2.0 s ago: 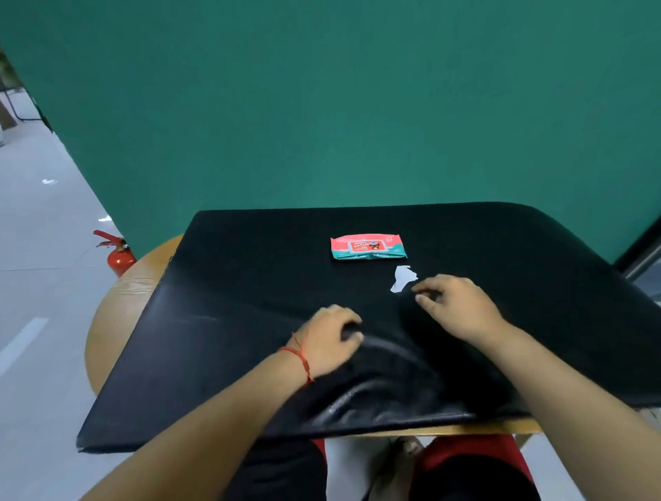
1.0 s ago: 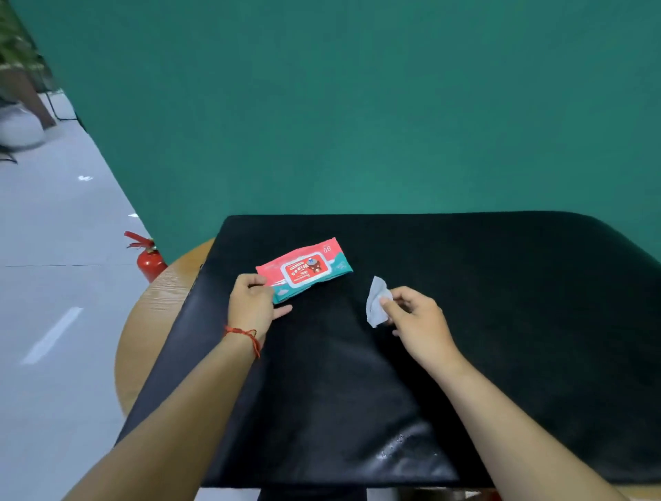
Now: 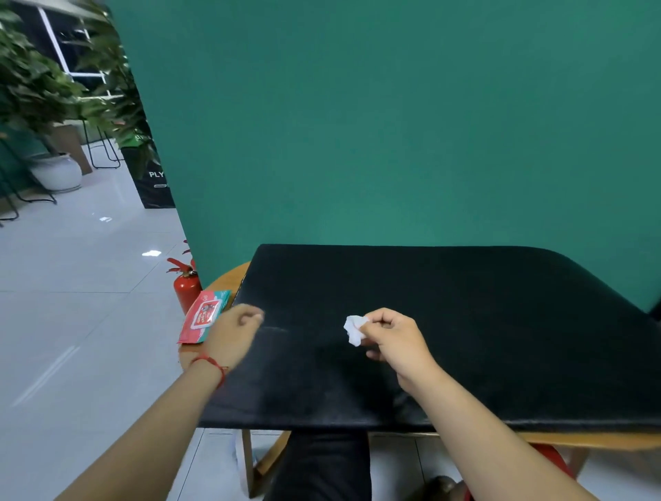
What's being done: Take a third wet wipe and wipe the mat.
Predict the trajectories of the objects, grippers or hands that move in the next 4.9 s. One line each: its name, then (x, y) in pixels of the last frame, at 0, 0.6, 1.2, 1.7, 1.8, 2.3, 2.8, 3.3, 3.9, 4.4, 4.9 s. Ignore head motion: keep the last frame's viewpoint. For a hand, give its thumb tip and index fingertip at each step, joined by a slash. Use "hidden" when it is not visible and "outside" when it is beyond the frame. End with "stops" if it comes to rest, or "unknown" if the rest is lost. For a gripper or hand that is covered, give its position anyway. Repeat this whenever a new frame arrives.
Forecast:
white wet wipe: (355, 330) (399, 374) (403, 370) (403, 376) (402, 372) (416, 389) (429, 418) (441, 410) (467, 374) (453, 342) (442, 342)
left hand: (258, 317)/(265, 318) (390, 384)/(386, 364) (379, 356)/(373, 356) (414, 366)/(406, 346) (403, 371)/(400, 347) (371, 414)/(381, 393) (391, 389)/(397, 401) (393, 369)/(387, 394) (425, 334)/(419, 349) (405, 306)/(396, 301) (352, 300)/(349, 291)
right hand: (360, 328)/(362, 331) (404, 348)/(414, 365) (419, 343)/(418, 345) (418, 342)/(378, 378) (412, 351)/(385, 359) (438, 335)/(451, 376) (463, 382)/(488, 414) (479, 385)/(492, 417) (496, 359)/(498, 374) (521, 370)/(512, 356) (414, 356)/(412, 322)

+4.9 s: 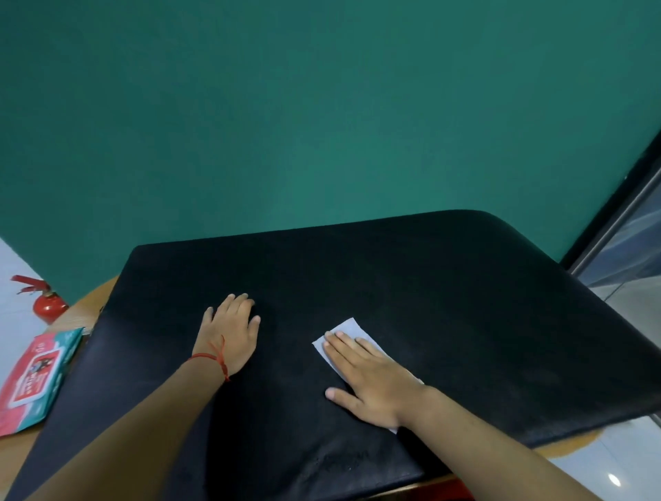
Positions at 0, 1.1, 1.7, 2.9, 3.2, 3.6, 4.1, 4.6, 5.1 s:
white wet wipe: (362, 364) (369, 261) (366, 236) (290, 245) (333, 244) (403, 252) (330, 266) (251, 304) (267, 335)
left hand: (253, 316)/(251, 302) (240, 292)/(230, 277) (239, 290)/(230, 275) (220, 297)/(218, 278) (221, 299)/(219, 281) (222, 298)/(219, 282) (200, 310)/(188, 295) (183, 316)/(183, 297) (182, 319)/(183, 298)
right hand: (329, 390)/(327, 339) (344, 262)/(354, 243) (336, 232)/(355, 220) (264, 241)/(276, 227) (309, 239)/(322, 225) (377, 247)/(392, 234) (294, 262)/(318, 245) (209, 310)/(231, 281) (230, 341)/(242, 310)

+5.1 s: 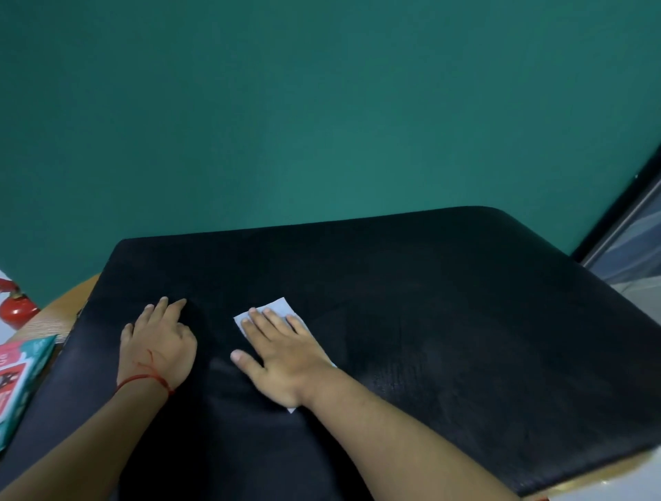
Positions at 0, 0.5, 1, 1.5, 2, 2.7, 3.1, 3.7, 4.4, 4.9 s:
white wet wipe: (279, 344) (430, 307) (490, 340) (366, 376) (263, 473) (478, 411) (589, 382) (479, 386) (218, 455) outside
left hand: (177, 326)/(178, 301) (177, 328)/(177, 301) (189, 324)/(187, 301) (215, 376)/(224, 348) (172, 426)/(211, 381) (190, 412)/(210, 379) (195, 411)/(215, 380) (165, 424)/(207, 394) outside/(46, 463) outside/(6, 485)
right hand: (237, 352)/(248, 315) (396, 300)/(407, 277) (445, 327)/(468, 304) (310, 377)/(344, 331) outside/(217, 435) (436, 410)/(438, 360) (546, 365)/(555, 335) (427, 380)/(449, 340) outside/(183, 405) outside/(101, 488)

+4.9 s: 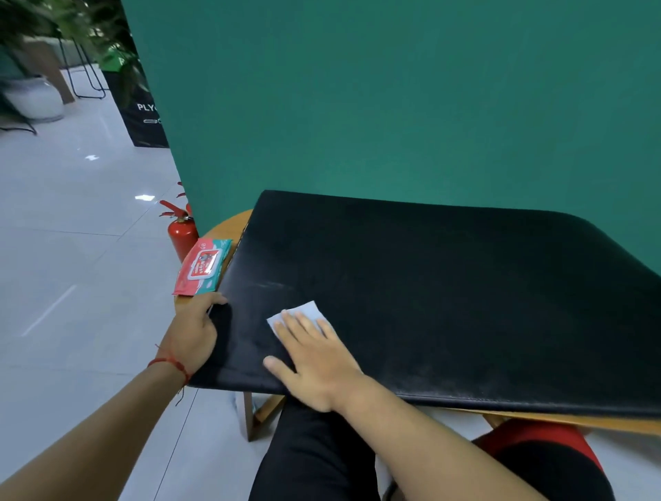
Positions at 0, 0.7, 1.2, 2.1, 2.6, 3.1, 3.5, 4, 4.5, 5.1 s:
white wet wipe: (308, 339) (407, 334) (415, 333) (414, 322) (321, 298) (290, 338) (297, 324) (286, 288) (270, 349) (354, 336)
black leather mat: (434, 291) (430, 289) (428, 290) (453, 294) (440, 293) stops
left hand: (208, 317)/(228, 302) (213, 310)/(227, 295) (217, 308)/(218, 290) (258, 311)/(267, 291) (230, 297)/(240, 281) (231, 298)/(243, 283) (228, 302)/(242, 282) (227, 294)/(234, 276) (218, 296)/(230, 277) (227, 280)/(237, 277)
right hand: (270, 358)/(277, 318) (378, 338)/(380, 305) (389, 338)/(388, 305) (384, 322)/(392, 292) (279, 302)/(301, 272) (254, 365)/(257, 319) (276, 342)/(267, 312) (250, 298)/(261, 271) (212, 372)/(233, 328) (322, 344)/(332, 309)

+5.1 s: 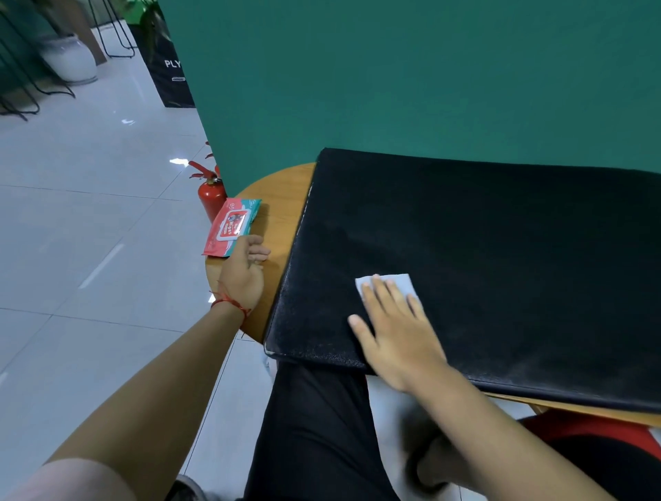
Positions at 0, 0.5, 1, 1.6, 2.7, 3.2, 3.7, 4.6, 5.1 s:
white wet wipe: (393, 310) (325, 294) (278, 325) (321, 274) (375, 216) (317, 218) (418, 191) (439, 176) (367, 165)
left hand: (255, 244)/(265, 242) (249, 253)/(256, 240) (248, 247)/(252, 236) (260, 253)/(271, 243) (290, 241)/(294, 227) (290, 241)/(297, 228) (288, 248)/(298, 230) (286, 249)/(294, 232) (295, 238)/(302, 223)
right hand: (356, 317)/(368, 279) (276, 296)/(304, 262) (228, 334)/(248, 295) (284, 280)/(300, 247) (337, 213)/(364, 195) (281, 217)/(292, 202) (394, 184)/(406, 173) (411, 172)/(428, 162) (337, 162)/(358, 152)

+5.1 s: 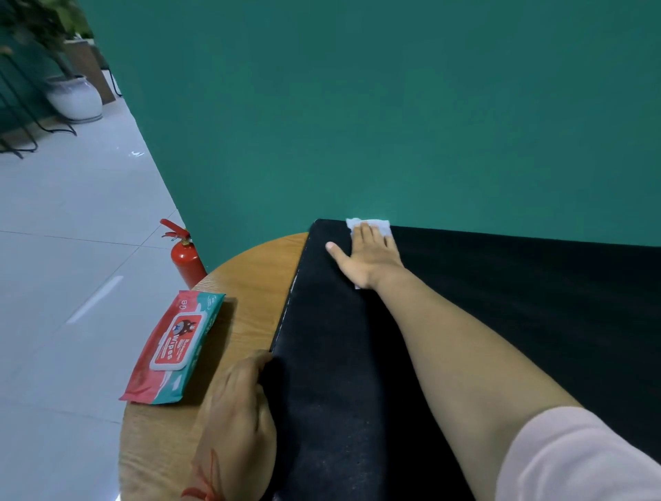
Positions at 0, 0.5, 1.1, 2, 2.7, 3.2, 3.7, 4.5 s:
white wet wipe: (372, 245) (319, 248) (321, 265) (521, 249) (372, 231) (371, 238) (526, 257) (321, 263)
left hand: (259, 386)/(273, 352) (255, 386)/(273, 358) (255, 389)/(274, 362) (257, 390)/(275, 361) (256, 389)/(273, 362) (259, 389)/(274, 362) (256, 391)/(276, 366) (253, 389)/(270, 363)
right hand: (331, 243)/(360, 224) (280, 260)/(297, 237) (283, 270)/(297, 246) (500, 253)/(517, 240) (326, 239)/(363, 222) (343, 245)/(358, 223) (497, 262)/(515, 245) (280, 280)/(307, 248)

